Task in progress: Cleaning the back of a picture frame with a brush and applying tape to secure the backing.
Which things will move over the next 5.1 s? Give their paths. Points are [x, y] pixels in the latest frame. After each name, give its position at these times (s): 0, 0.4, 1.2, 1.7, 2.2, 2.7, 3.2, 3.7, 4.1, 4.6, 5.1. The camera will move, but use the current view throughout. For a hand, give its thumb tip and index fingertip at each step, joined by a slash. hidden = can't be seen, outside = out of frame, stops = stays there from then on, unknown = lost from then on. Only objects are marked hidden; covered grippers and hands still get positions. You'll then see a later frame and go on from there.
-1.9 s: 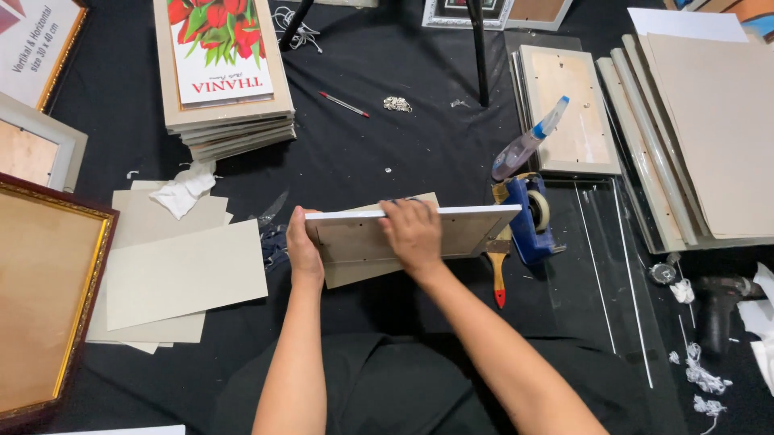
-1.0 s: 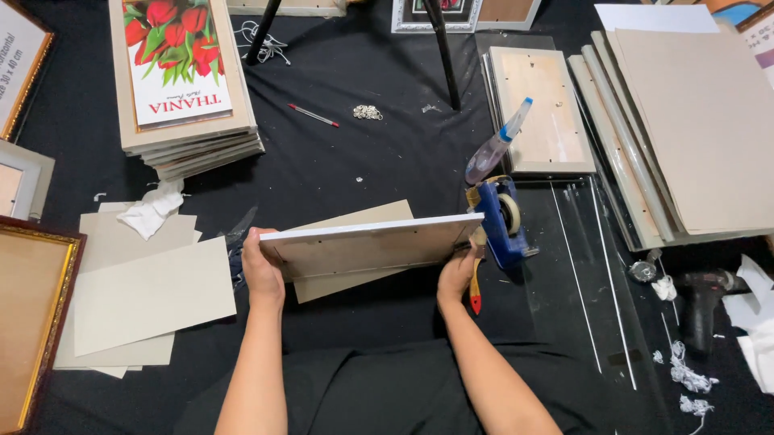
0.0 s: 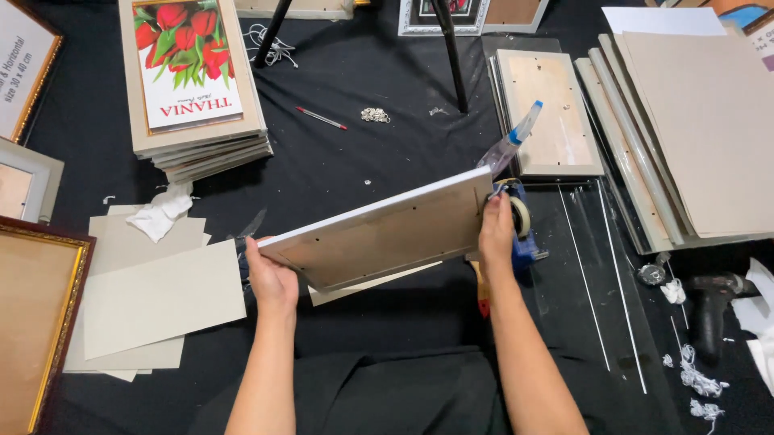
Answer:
white picture frame with wooden backing: [377, 234] [403, 214] [377, 233] [377, 234] [381, 236] [379, 234] [377, 234] [382, 237] [387, 239] [376, 232] [383, 231]
dark blue cloth: [497, 192] [409, 141] [349, 166] [396, 177] [403, 168] [421, 173] [432, 154] [467, 189] [490, 199] [438, 239] [436, 247]
left hand: [246, 238]/[270, 236] [325, 262]/[328, 262] [317, 222]/[329, 239] [319, 224]/[330, 240] [319, 222]/[331, 239] [317, 224]/[331, 240] [317, 225]/[330, 240] [314, 227]/[329, 244] [319, 227]/[332, 244] [307, 224]/[323, 241] [313, 223]/[326, 242]
right hand: [498, 199]/[494, 191] [398, 154]/[413, 138] [339, 180]/[356, 161] [396, 165]/[404, 156] [377, 171]/[381, 156] [425, 162]/[429, 149] [430, 166]/[420, 147] [471, 202]/[471, 191] [526, 200]/[508, 178] [443, 233]/[436, 230] [438, 242]/[436, 236]

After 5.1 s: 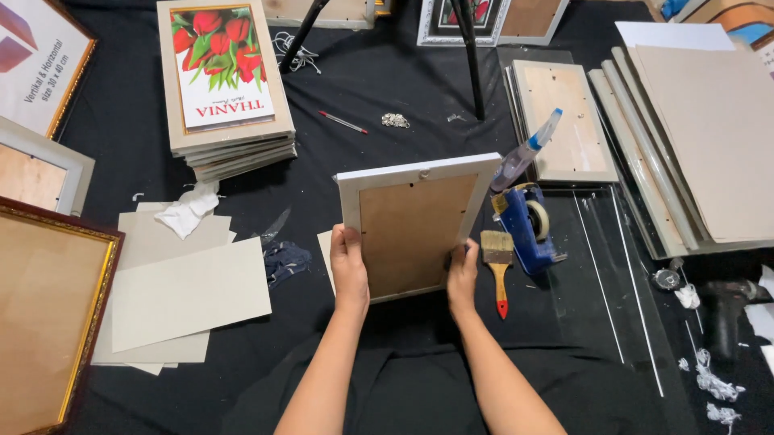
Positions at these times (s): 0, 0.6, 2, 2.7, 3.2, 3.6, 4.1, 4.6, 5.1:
white picture frame with wooden backing: [411, 232] [369, 241] [407, 243] [408, 244] [402, 247] stops
dark blue cloth: [460, 250] [438, 208] [341, 209] [385, 210] [444, 204] [514, 199] [504, 218] hidden hidden
left hand: [350, 221]/[361, 241] [308, 259]/[327, 260] [302, 222]/[318, 237] [303, 222]/[318, 229] [301, 224]/[316, 230] [300, 223]/[303, 225] stops
right hand: [462, 245]/[459, 239] [420, 210]/[432, 204] [329, 233]/[329, 214] [367, 224]/[374, 207] [429, 216]/[431, 210] [516, 205]/[517, 197] [518, 213]/[509, 209] [494, 250]/[492, 253] [491, 238]/[493, 241]

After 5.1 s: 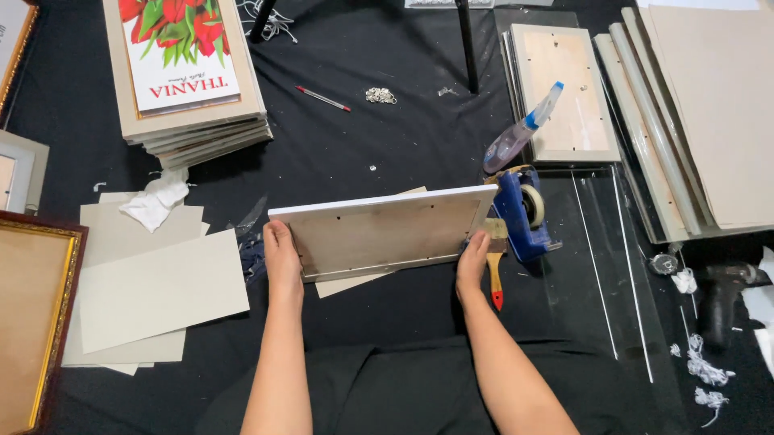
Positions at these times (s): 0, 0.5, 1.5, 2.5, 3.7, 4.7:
white picture frame with wooden backing: [382, 236] [388, 243] [398, 214] [409, 205] [401, 203] [404, 254]
dark blue cloth: hidden hidden [432, 251] [471, 211] [449, 184] [330, 219]
left hand: [273, 217]/[275, 218] [300, 234]/[286, 223] [327, 243]/[321, 235] [362, 254]/[348, 239] [341, 241]/[351, 246] [303, 224]/[308, 239]
right hand: [482, 226]/[484, 228] [492, 220]/[486, 233] [444, 239]/[431, 238] [480, 195]/[464, 200] [430, 190]/[438, 186] [328, 244]/[326, 224]

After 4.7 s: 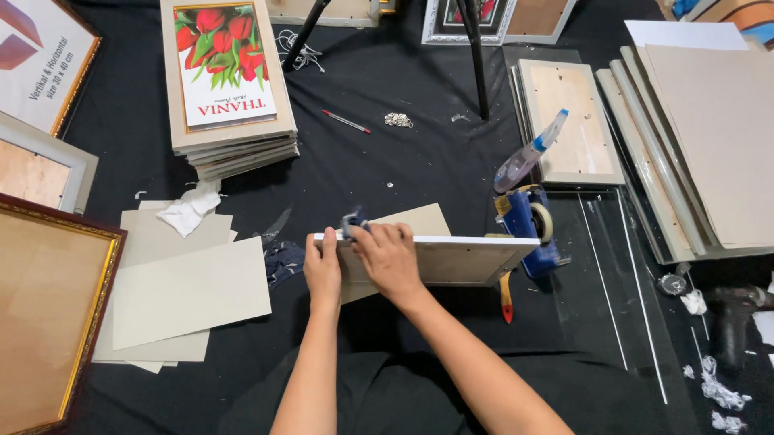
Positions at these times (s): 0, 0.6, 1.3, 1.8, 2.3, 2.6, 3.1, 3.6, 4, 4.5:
white picture frame with wooden backing: [421, 261] [421, 263] [413, 260] [405, 251] [393, 261] [393, 264] [398, 257] [405, 259] stops
dark blue cloth: [354, 225] [354, 232] [440, 253] [484, 263] [485, 262] [512, 253] [467, 244] [463, 253] [463, 256] [456, 221]
left hand: [329, 229]/[331, 245] [324, 239]/[328, 253] [322, 233]/[322, 245] [326, 235]/[320, 228] [315, 241]/[313, 241] [314, 245]/[310, 245] [332, 258]/[317, 246] [350, 275]/[321, 251] [356, 301]/[321, 258] [360, 295]/[322, 257]
right hand: [352, 247]/[351, 230] [353, 256]/[342, 237] [518, 242]/[516, 236] [498, 238]/[497, 241] [488, 251]/[486, 246] [539, 239]/[538, 240] [456, 257]/[467, 237] [462, 267]/[459, 253] [462, 273]/[462, 262] [462, 232]/[461, 215]

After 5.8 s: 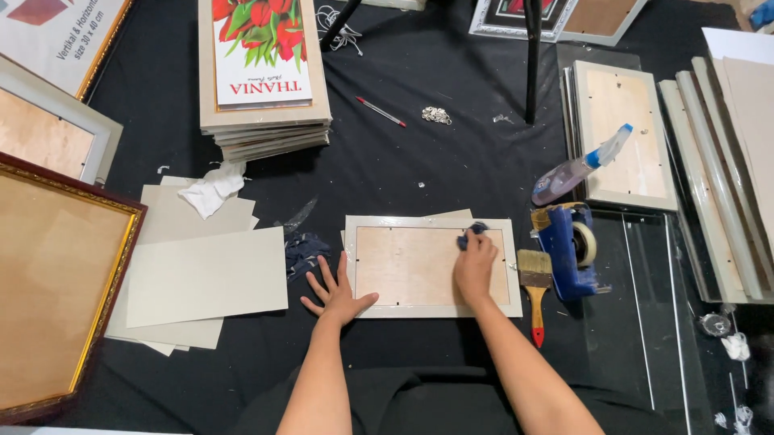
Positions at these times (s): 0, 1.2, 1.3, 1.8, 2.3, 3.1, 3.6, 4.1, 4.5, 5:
dark blue cloth: [472, 234] [425, 255] [371, 260] [517, 278] [362, 300] [573, 328] stops
left hand: [378, 295]/[343, 254] [356, 267]/[341, 254] [352, 266]/[340, 253] [350, 263]/[339, 252] [381, 292]/[362, 276] [425, 347]/[434, 311] [434, 352]/[433, 311] [435, 357]/[433, 311] [405, 299]/[405, 283] [347, 278]/[345, 272]
right hand: [468, 254]/[467, 233] [428, 271]/[422, 251] [379, 277]/[370, 255] [523, 290]/[518, 272] [369, 316]/[364, 314] [508, 297]/[508, 298] [446, 305]/[449, 300] [452, 307]/[451, 300] [446, 306]/[445, 298] [358, 269]/[367, 266]

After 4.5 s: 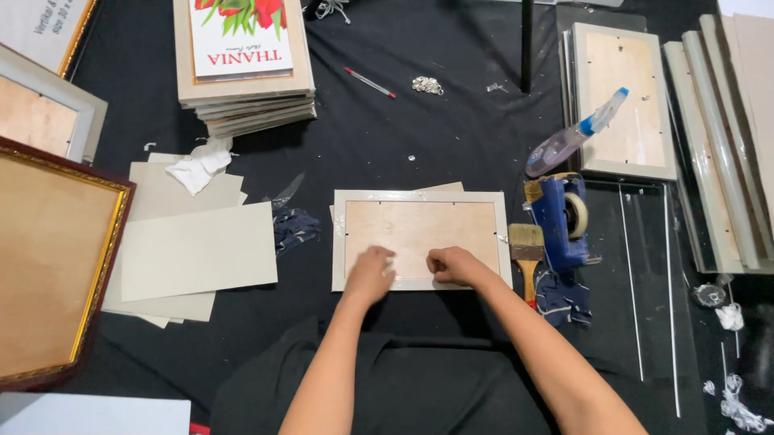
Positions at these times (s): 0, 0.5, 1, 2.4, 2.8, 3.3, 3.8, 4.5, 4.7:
left hand: [393, 271]/[393, 256] [337, 251]/[335, 246] stops
right hand: [435, 278]/[435, 270] [347, 243]/[355, 239] [344, 238]/[355, 239] [348, 238]/[358, 240] [345, 270]/[360, 257] stops

